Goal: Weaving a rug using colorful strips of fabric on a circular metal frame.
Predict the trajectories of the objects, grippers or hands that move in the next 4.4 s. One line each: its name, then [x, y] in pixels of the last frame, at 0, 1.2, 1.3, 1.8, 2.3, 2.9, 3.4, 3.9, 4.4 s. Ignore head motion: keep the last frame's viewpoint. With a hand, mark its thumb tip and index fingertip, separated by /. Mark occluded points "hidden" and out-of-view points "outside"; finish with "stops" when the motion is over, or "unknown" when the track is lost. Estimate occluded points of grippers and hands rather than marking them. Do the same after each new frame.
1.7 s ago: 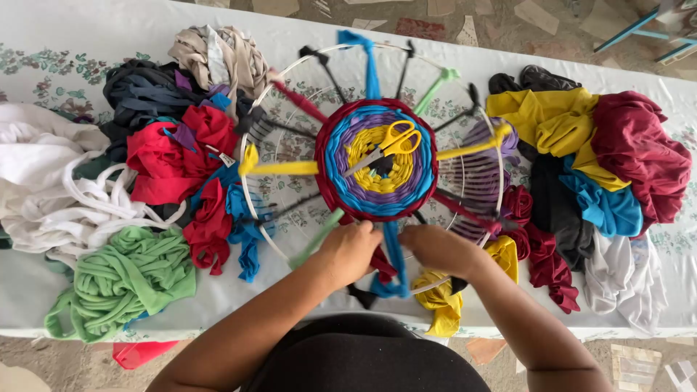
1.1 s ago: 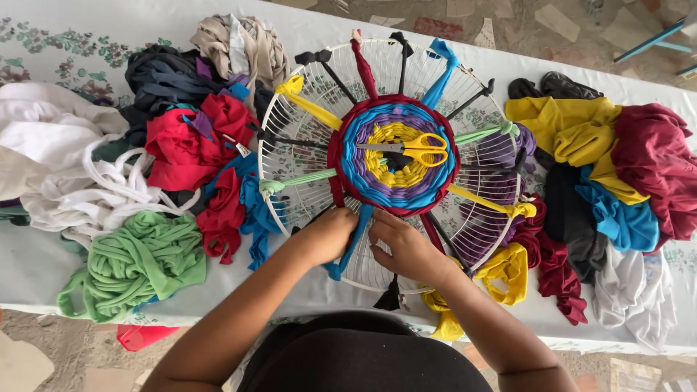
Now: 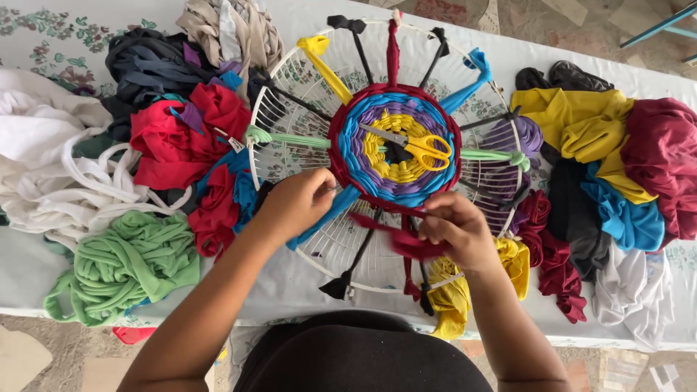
maroon fabric strip: [403, 236] [405, 253] [399, 246] [408, 239] [426, 210] [484, 188] [459, 219] [420, 247] [421, 255]
left hand: [332, 196]/[330, 185] [382, 255]/[391, 245] [376, 252]/[382, 243] [385, 223]/[385, 196] [373, 214]/[371, 203] [353, 196]/[350, 191] [438, 238]/[430, 224] [397, 255]/[398, 251] [396, 266]/[399, 267]
right hand: [432, 222]/[431, 208] [408, 229]/[414, 224] [415, 223]/[414, 215] [428, 219]/[433, 210] [448, 209]/[445, 198] [518, 151]/[498, 164] [497, 220]/[479, 218] [422, 227]/[417, 218] [420, 235]/[419, 230]

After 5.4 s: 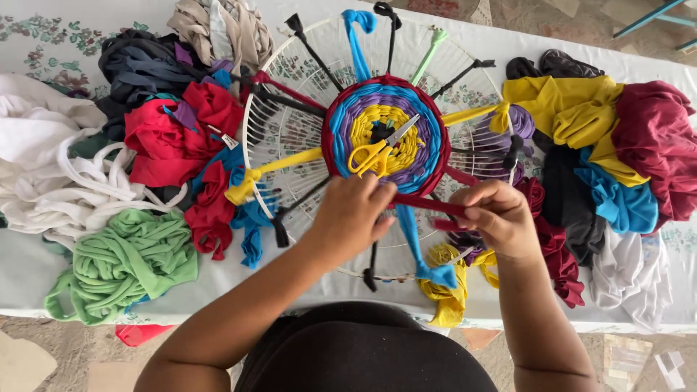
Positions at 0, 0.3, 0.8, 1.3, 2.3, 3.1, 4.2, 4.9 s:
maroon fabric strip: [433, 205] [400, 279] [397, 257] [401, 251] [433, 211] [400, 235] [432, 190] [443, 175]
left hand: [382, 213]/[385, 186] [347, 236]/[351, 229] [352, 243]/[352, 238] [353, 232]/[365, 212] [398, 213]/[390, 208] [371, 243]/[374, 241] [397, 228]/[401, 208] [408, 199]/[400, 194]
right hand: [470, 208]/[471, 200] [386, 222]/[373, 221] [370, 214]/[371, 209] [386, 197]/[377, 198] [459, 224]/[448, 216] [393, 209]/[394, 206] [451, 187]/[448, 204] [469, 165]/[473, 161]

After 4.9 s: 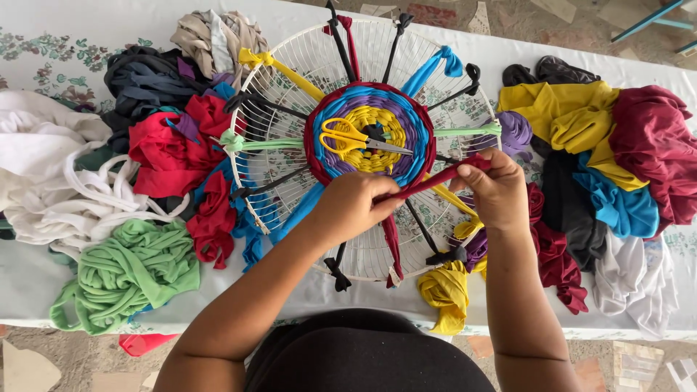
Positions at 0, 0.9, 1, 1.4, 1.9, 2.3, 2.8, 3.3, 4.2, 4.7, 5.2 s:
maroon fabric strip: [438, 179] [442, 199] [443, 197] [441, 194] [452, 197] [452, 199] [445, 204] [432, 202] [440, 202] [436, 197] [412, 197]
left hand: [404, 203]/[396, 198] [444, 215]/[434, 206] [444, 216]/[432, 209] [446, 214]/[427, 203] [440, 212]/[434, 204] [443, 218]/[438, 210] [442, 222]/[434, 210] [427, 223]/[419, 198] [433, 220]/[426, 210] [422, 217]/[416, 210] [414, 205]/[412, 197]
right hand: [464, 168]/[468, 164] [445, 202]/[447, 198] [450, 199]/[450, 196] [453, 199]/[470, 174] [454, 203]/[451, 198] [461, 198]/[463, 191] [475, 188]/[476, 184] [461, 182]/[459, 182] [471, 186]/[467, 185] [462, 182]/[459, 180] [424, 200]/[417, 180]

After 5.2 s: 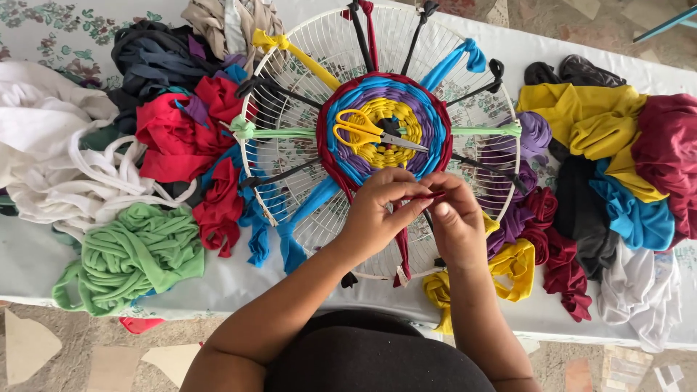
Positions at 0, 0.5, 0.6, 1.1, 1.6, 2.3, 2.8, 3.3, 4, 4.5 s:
yellow-handled scissors: [379, 135] [379, 135] [379, 135] [379, 135] [379, 135] [379, 135] [379, 135] [377, 136] [424, 171] [454, 172]
maroon fabric strip: [427, 198] [421, 195] [423, 195] [418, 203] [417, 204] [416, 202] [398, 201] [384, 208] [380, 198] [404, 210]
left hand: [429, 207]/[427, 199] [411, 194]/[416, 188] [412, 199]/[414, 191] [413, 205]/[410, 196] [411, 210]/[413, 204] [409, 202]/[403, 192] [400, 211]/[394, 197] [387, 201]/[387, 193] [382, 191]/[384, 186] [399, 214]/[402, 205]
right hand: [439, 203]/[434, 182] [424, 207]/[424, 194] [431, 203]/[433, 187] [430, 200]/[433, 191] [423, 205]/[425, 198] [419, 206]/[427, 200] [410, 209]/[407, 204] [400, 148]/[400, 138] [421, 198]/[429, 166] [428, 213]/[432, 172]

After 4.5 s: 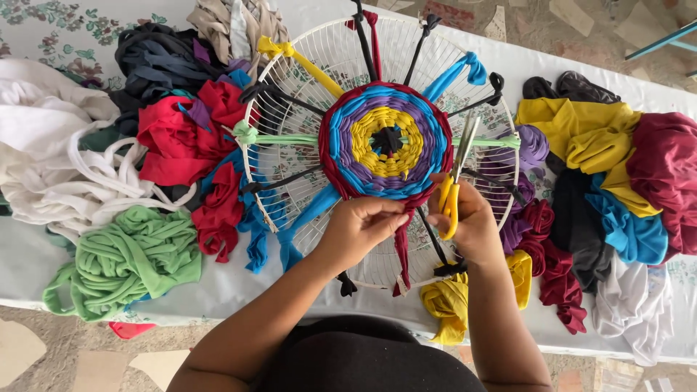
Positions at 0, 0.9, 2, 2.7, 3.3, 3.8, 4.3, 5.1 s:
yellow-handled scissors: [455, 180] [423, 222] [409, 213] [408, 210] [402, 207] [417, 160] [422, 154] [422, 154]
maroon fabric strip: [405, 216] [398, 196] [391, 194] [385, 192] [381, 196] [397, 198] [403, 197] [420, 210]
left hand: [400, 219]/[404, 210] [392, 203]/[395, 194] [391, 186]/[388, 179] [390, 181]/[388, 181] [383, 185]/[382, 186] [401, 203]/[400, 203] [405, 201]/[399, 190] [417, 218]/[413, 208]
right hand: [428, 219]/[433, 179] [410, 247]/[417, 204] [392, 244]/[411, 199] [395, 235]/[414, 207] [390, 233]/[405, 206] [433, 185]/[441, 155] [414, 201]/[420, 190] [432, 213]/[429, 207]

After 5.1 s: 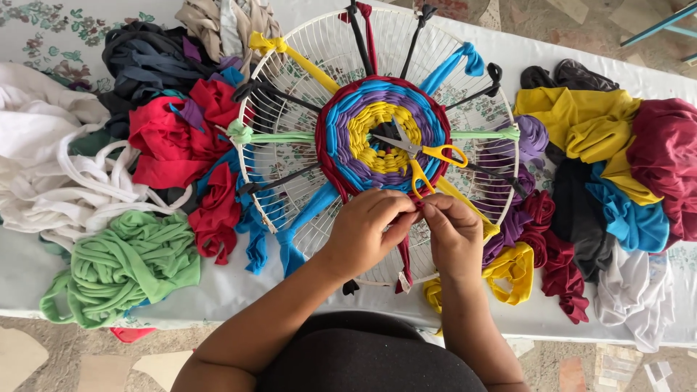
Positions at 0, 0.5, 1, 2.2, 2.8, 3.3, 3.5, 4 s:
maroon fabric strip: [417, 209] [416, 210] [436, 223] [450, 214] [375, 191] [375, 191] [375, 191] hidden
long yellow fabric strip: [511, 272] [511, 272] [511, 272] [524, 247] [432, 200] [434, 176] [459, 165] [439, 234]
left hand: [414, 216]/[410, 206] [404, 205]/[406, 204] [429, 223]/[430, 225] [434, 225]/[439, 229] [413, 182]/[418, 177] [316, 132]/[326, 124] [297, 133]/[306, 123] [367, 174]/[373, 167]
right hand: [430, 210]/[427, 204] [440, 212]/[434, 209] [447, 224]/[442, 222] [524, 251]/[531, 241] [462, 254]/[471, 214] [535, 207]/[536, 187] [592, 174]/[601, 171] [513, 185]/[496, 157]

